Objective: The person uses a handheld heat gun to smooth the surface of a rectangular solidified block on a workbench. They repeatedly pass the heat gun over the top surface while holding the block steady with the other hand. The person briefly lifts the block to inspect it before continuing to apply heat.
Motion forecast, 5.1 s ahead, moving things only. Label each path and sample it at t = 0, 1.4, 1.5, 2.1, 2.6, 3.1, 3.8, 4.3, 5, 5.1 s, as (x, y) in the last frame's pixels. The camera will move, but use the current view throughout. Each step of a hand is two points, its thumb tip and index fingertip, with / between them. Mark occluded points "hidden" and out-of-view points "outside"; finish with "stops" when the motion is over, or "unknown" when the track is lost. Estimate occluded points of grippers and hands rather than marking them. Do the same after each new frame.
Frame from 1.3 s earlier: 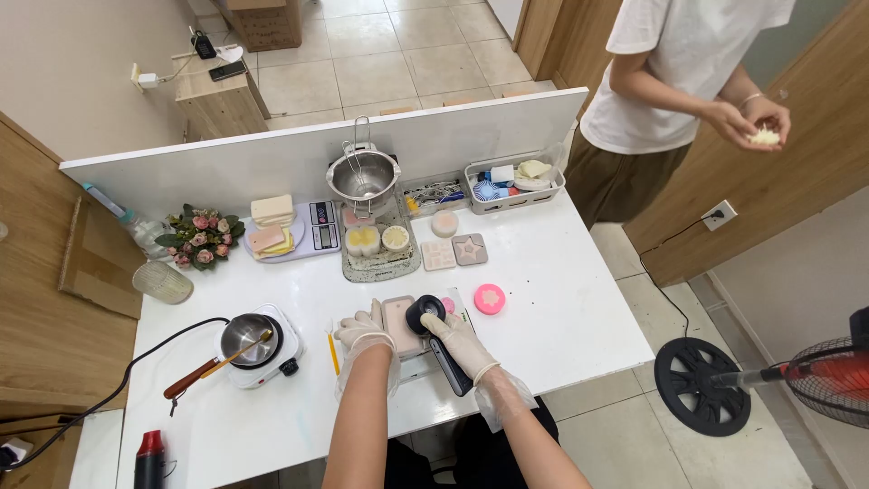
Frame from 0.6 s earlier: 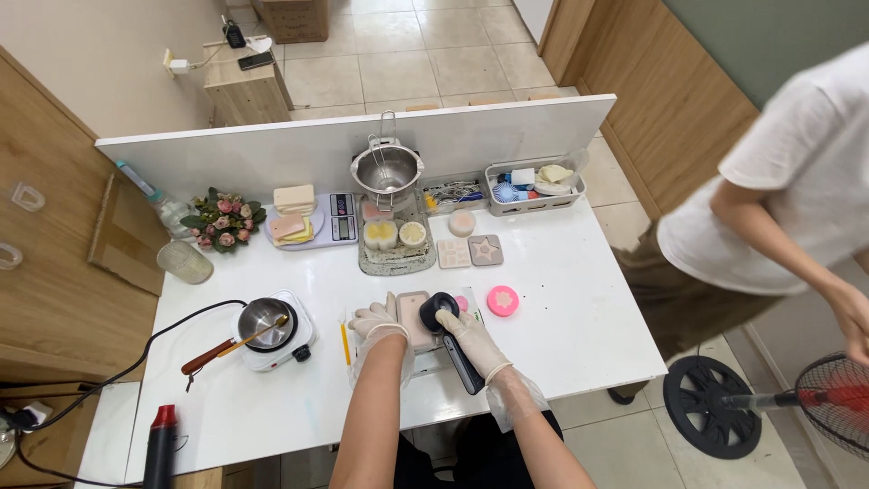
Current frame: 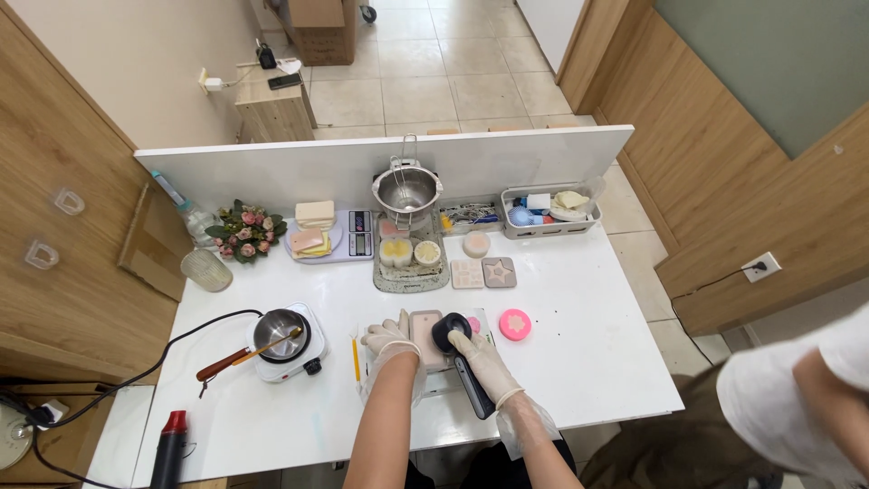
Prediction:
left hand: (415, 354)/(400, 308) (419, 353)/(401, 308) (416, 350)/(401, 305) (415, 350)/(402, 307) (414, 348)/(402, 306) (416, 348)/(402, 305) (423, 352)/(400, 304) (442, 358)/(403, 305) (444, 359)/(417, 310) (445, 351)/(399, 306)

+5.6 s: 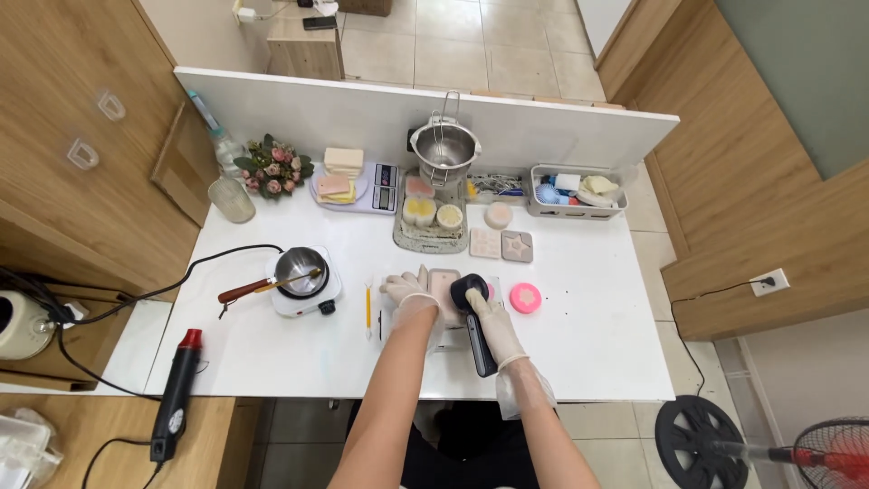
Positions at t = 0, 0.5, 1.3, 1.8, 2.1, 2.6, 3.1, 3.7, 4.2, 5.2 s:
right hand: (471, 292)/(468, 310) (477, 288)/(471, 304) (475, 289)/(471, 304) (475, 288)/(468, 307) (475, 289)/(470, 308) (470, 292)/(470, 307) (479, 283)/(468, 306) (472, 285)/(471, 291) (480, 279)/(467, 306) (469, 288)/(475, 294)

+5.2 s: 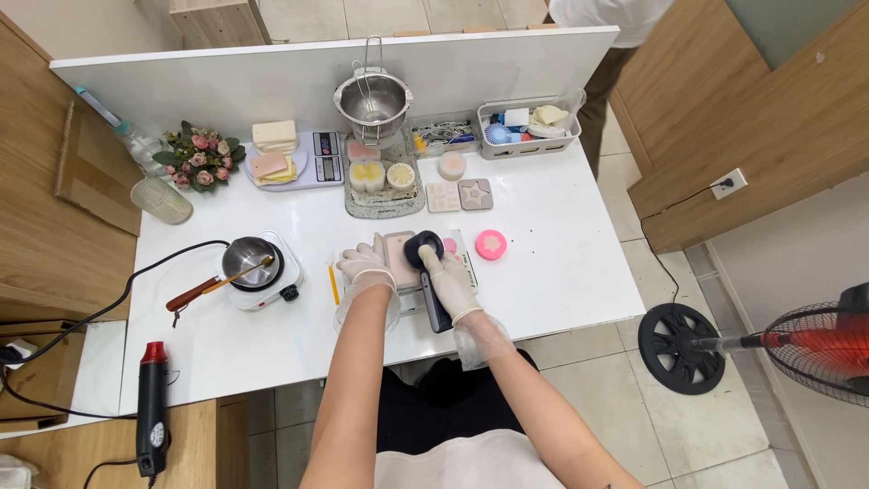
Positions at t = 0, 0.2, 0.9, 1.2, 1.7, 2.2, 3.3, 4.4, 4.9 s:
right hand: (423, 250)/(433, 255) (433, 242)/(432, 256) (439, 237)/(426, 268) (441, 233)/(420, 252) (439, 229)/(419, 254) (439, 239)/(429, 275) (434, 240)/(430, 279) (436, 243)/(428, 277) (449, 234)/(423, 250)

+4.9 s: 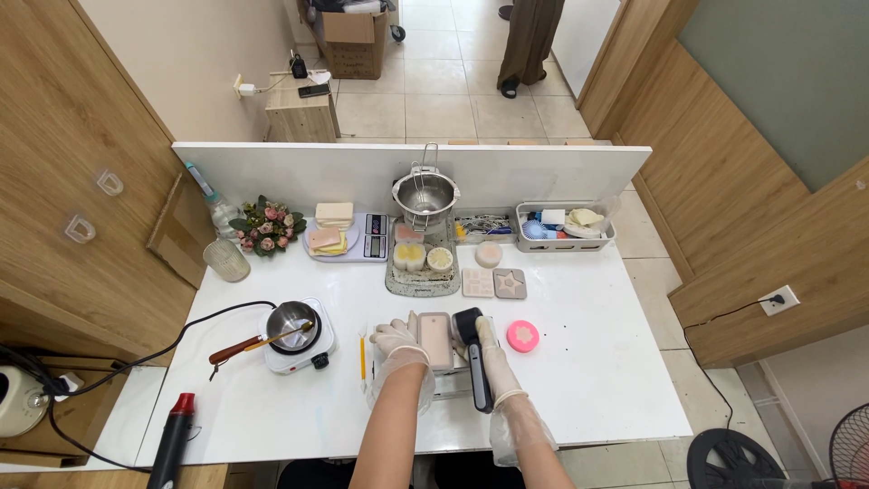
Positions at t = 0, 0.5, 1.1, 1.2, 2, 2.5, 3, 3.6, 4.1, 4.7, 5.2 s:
left hand: (418, 351)/(410, 309) (420, 355)/(408, 311) (418, 352)/(409, 309) (418, 350)/(410, 309) (440, 358)/(408, 310) (443, 358)/(409, 312) (428, 358)/(411, 312) (426, 352)/(409, 308) (427, 359)/(410, 310) (431, 363)/(407, 311) (423, 357)/(407, 310)
right hand: (482, 318)/(456, 330) (474, 318)/(451, 336) (479, 320)/(457, 339) (468, 327)/(464, 340) (468, 323)/(454, 347) (466, 325)/(454, 342) (467, 329)/(459, 345) (470, 322)/(460, 354) (470, 321)/(459, 349) (476, 320)/(465, 352) (473, 318)/(457, 347)

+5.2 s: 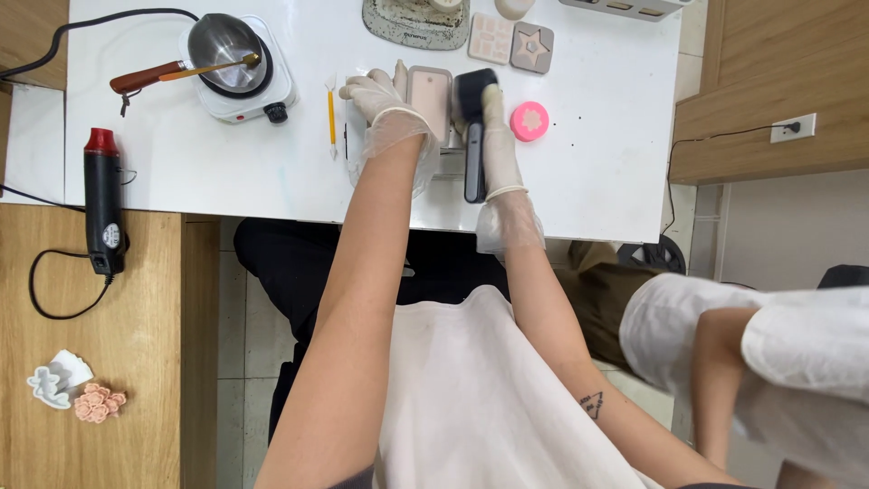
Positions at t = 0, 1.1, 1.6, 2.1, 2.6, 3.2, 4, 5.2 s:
left hand: (408, 127)/(395, 59) (419, 142)/(397, 65) (434, 142)/(393, 62) (437, 139)/(391, 66) (395, 137)/(395, 67) (400, 131)/(395, 64) (403, 131)/(395, 63) (386, 138)/(406, 53)
right hand: (491, 88)/(458, 123) (492, 93)/(462, 118) (484, 96)/(453, 123) (476, 98)/(456, 116) (491, 96)/(459, 122) (498, 96)/(456, 118) (511, 97)/(457, 117) (509, 94)/(464, 105)

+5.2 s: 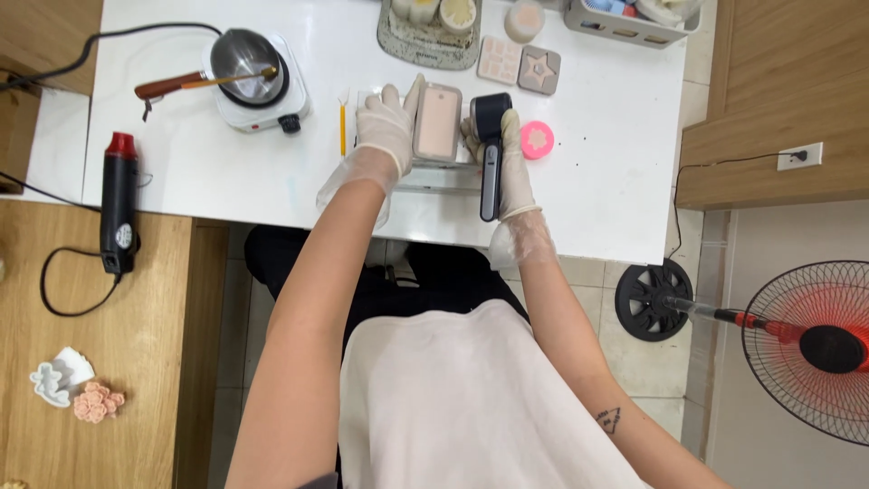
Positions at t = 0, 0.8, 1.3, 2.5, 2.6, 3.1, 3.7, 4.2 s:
black handheld blower with round head: (492, 153) (478, 162) (479, 161) (528, 141) (520, 137) (489, 128) stops
left hand: (395, 154)/(416, 72) (420, 182)/(410, 76) (417, 184)/(415, 71) (401, 176)/(368, 134) (397, 175)/(371, 141) (412, 192)/(391, 150) (424, 196)/(401, 151) (424, 196)/(401, 151)
right hand: (516, 111)/(471, 122) (498, 118)/(461, 141) (499, 116)/(462, 128) (562, 97)/(520, 143) (553, 90)/(512, 139) (514, 79)/(470, 125) (517, 77)/(486, 130) (510, 79)/(481, 128)

